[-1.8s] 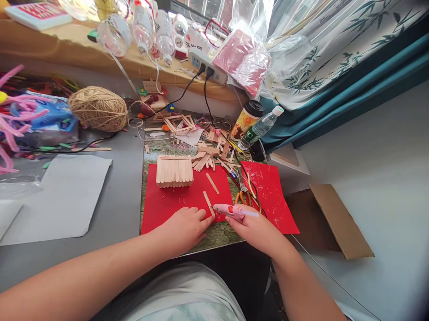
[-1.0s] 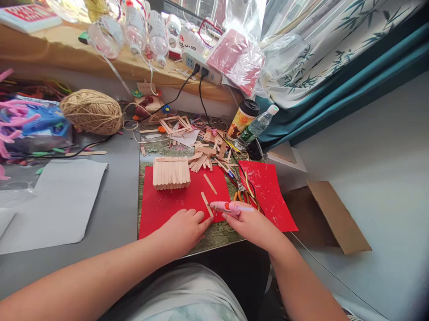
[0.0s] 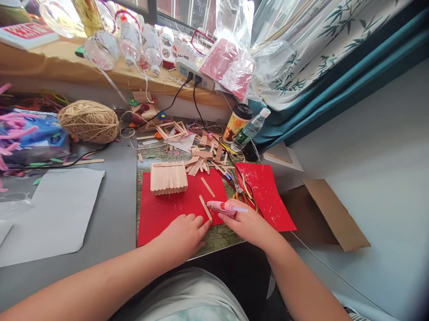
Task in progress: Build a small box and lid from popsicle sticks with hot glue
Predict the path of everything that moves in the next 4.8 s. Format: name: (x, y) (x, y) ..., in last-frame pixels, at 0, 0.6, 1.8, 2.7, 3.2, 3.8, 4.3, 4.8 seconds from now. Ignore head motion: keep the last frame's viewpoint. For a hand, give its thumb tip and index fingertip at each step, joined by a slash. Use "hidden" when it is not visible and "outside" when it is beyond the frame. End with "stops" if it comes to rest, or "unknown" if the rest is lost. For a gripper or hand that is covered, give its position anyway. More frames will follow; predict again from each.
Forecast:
pink hot glue gun: (226, 208) (229, 212) (234, 220) (233, 219) (234, 221) (237, 218) stops
right hand: (222, 214)/(211, 204) (224, 219)/(213, 209) (230, 227)/(217, 218) (229, 227)/(216, 218) (231, 228)/(221, 220) (233, 226)/(222, 216) (233, 224)/(221, 214) (232, 221)/(222, 212)

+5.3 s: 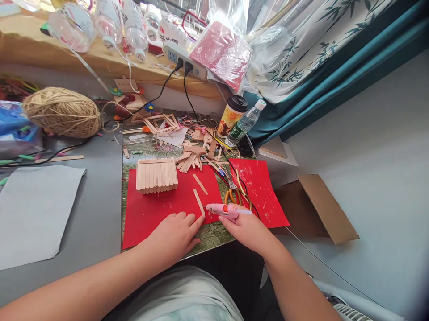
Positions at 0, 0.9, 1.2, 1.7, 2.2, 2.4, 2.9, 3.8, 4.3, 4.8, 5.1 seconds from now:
pink hot glue gun: (229, 210) (264, 186) stops
wooden popsicle stick: (199, 202) (196, 202) (198, 202) (196, 203) (201, 209) (202, 209) (204, 210) (227, 212) (227, 211) (236, 190) (205, 177)
left hand: (199, 238)/(204, 218) (197, 238)/(202, 218) (195, 225)/(193, 226) (181, 206)/(173, 213) (190, 208)/(197, 208) (187, 202)/(198, 203) (190, 204)/(202, 204) (202, 208)/(216, 204) (206, 211)/(219, 204) (156, 201)/(156, 203) (149, 189)/(153, 180)
right hand: (222, 217)/(211, 205) (259, 189)/(263, 186) (235, 217)/(236, 214) (205, 215)/(204, 216) (207, 218)/(210, 212) (211, 217)/(216, 201) (218, 216)/(222, 204) (216, 218)/(218, 207) (216, 211)/(215, 207) (229, 193)/(230, 187) (205, 183)/(203, 180)

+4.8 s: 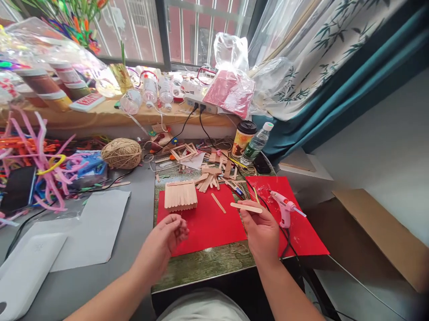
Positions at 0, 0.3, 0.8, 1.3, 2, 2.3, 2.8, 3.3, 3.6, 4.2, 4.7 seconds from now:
popsicle stick box: (180, 195) (180, 195) (175, 195) (171, 193) (173, 193) (176, 195) (179, 192) (181, 192) stops
wooden popsicle stick: (246, 208) (217, 196) (167, 202) (161, 202) (161, 201) (170, 201) (175, 202) (178, 201) (179, 201) (180, 203) (183, 202)
left hand: (179, 217)/(180, 219) (174, 206)/(177, 199) (165, 204)/(171, 194) (168, 202)/(171, 200) (168, 200)/(173, 202) (169, 200)/(173, 199) (173, 202)/(176, 201) (175, 200)/(180, 201) stops
right hand: (241, 210)/(242, 204) (218, 201)/(216, 199) (181, 202)/(178, 204) (179, 206)/(182, 211) (180, 204)/(177, 205) (190, 214)/(190, 215) (191, 203)/(189, 209) stops

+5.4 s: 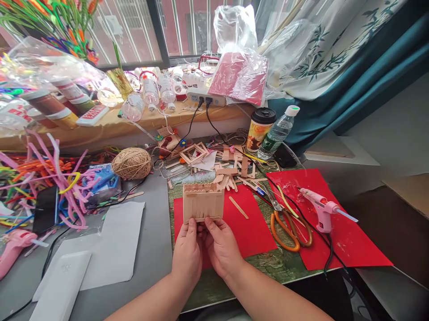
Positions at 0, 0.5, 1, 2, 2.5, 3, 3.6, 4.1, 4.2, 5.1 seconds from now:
popsicle stick box: (203, 202) (206, 203) (207, 206) (205, 206) (204, 206) (203, 205) (204, 205) (208, 205) (209, 205) (215, 206)
wooden popsicle stick: (202, 219) (205, 219) (206, 220) (205, 222) (204, 220) (203, 219) (203, 223) (205, 223) (205, 223) (211, 223)
left hand: (193, 219)/(197, 219) (195, 220)/(199, 217) (194, 219)/(200, 214) (201, 221)/(203, 218) (193, 218)/(199, 213) (192, 218)/(197, 213) (195, 219)/(198, 220) (195, 218)/(199, 222) (196, 218)/(200, 221) (200, 217)/(206, 215)
right hand: (206, 220)/(205, 220) (207, 219)/(205, 218) (220, 217)/(207, 221) (217, 218)/(205, 218) (222, 215)/(207, 217) (215, 218)/(206, 219) (215, 226)/(204, 233) (215, 231)/(205, 238) (216, 231)/(205, 238) (218, 226)/(207, 234)

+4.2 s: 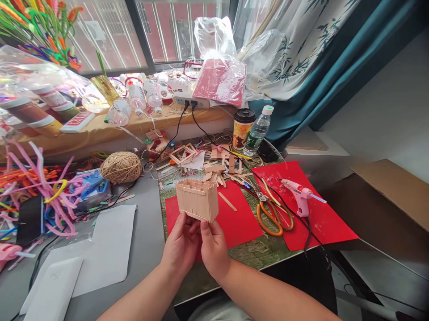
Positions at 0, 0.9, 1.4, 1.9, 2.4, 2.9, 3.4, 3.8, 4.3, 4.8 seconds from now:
popsicle stick box: (197, 200) (203, 201) (190, 219) (192, 212) (207, 218) (209, 219) (203, 223) (207, 221) (186, 214) (197, 226)
left hand: (186, 213)/(189, 216) (189, 212)/(195, 210) (197, 240)/(163, 201) (198, 235)/(173, 196) (210, 244)/(191, 196) (212, 243)/(199, 197) (191, 239)/(193, 196) (188, 221)/(197, 194) (158, 207)/(187, 191) (186, 222)/(182, 193)
right hand: (204, 221)/(195, 230) (206, 217)/(197, 226) (192, 237)/(185, 224) (218, 225)/(216, 211) (210, 233)/(213, 196) (220, 226)/(215, 196) (210, 242)/(218, 198) (209, 243)/(217, 202) (208, 235)/(216, 202) (202, 236)/(220, 198)

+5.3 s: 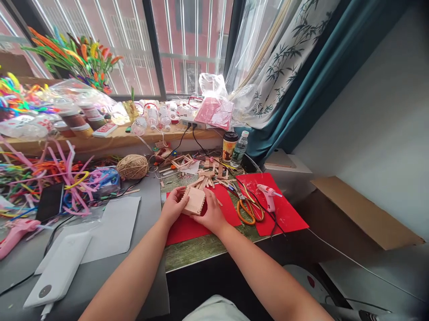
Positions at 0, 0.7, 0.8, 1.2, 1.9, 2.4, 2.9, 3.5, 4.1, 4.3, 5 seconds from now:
popsicle stick box: (194, 202) (194, 201) (195, 200) (195, 196) (182, 208) stops
wooden popsicle stick: (215, 198) (215, 198) (215, 198) (215, 198) (215, 198) (212, 198) (187, 188) (178, 191) stops
left hand: (189, 196)/(186, 188) (185, 195)/(183, 193) (186, 195)/(184, 195) (184, 194)/(185, 196) (177, 192)/(177, 199) (171, 189)/(177, 195) (167, 178)/(172, 183) (175, 191)/(176, 191) (176, 191)/(176, 196) (177, 191)/(176, 196) (171, 186)/(173, 190)
right hand: (192, 217)/(204, 188) (200, 205)/(206, 189) (201, 205)/(208, 189) (201, 205)/(206, 189) (195, 217)/(195, 202) (218, 200)/(217, 201) (191, 185)/(192, 187) (176, 188)/(181, 186) (177, 187)/(183, 187) (177, 188)/(183, 187) (181, 188)/(186, 190)

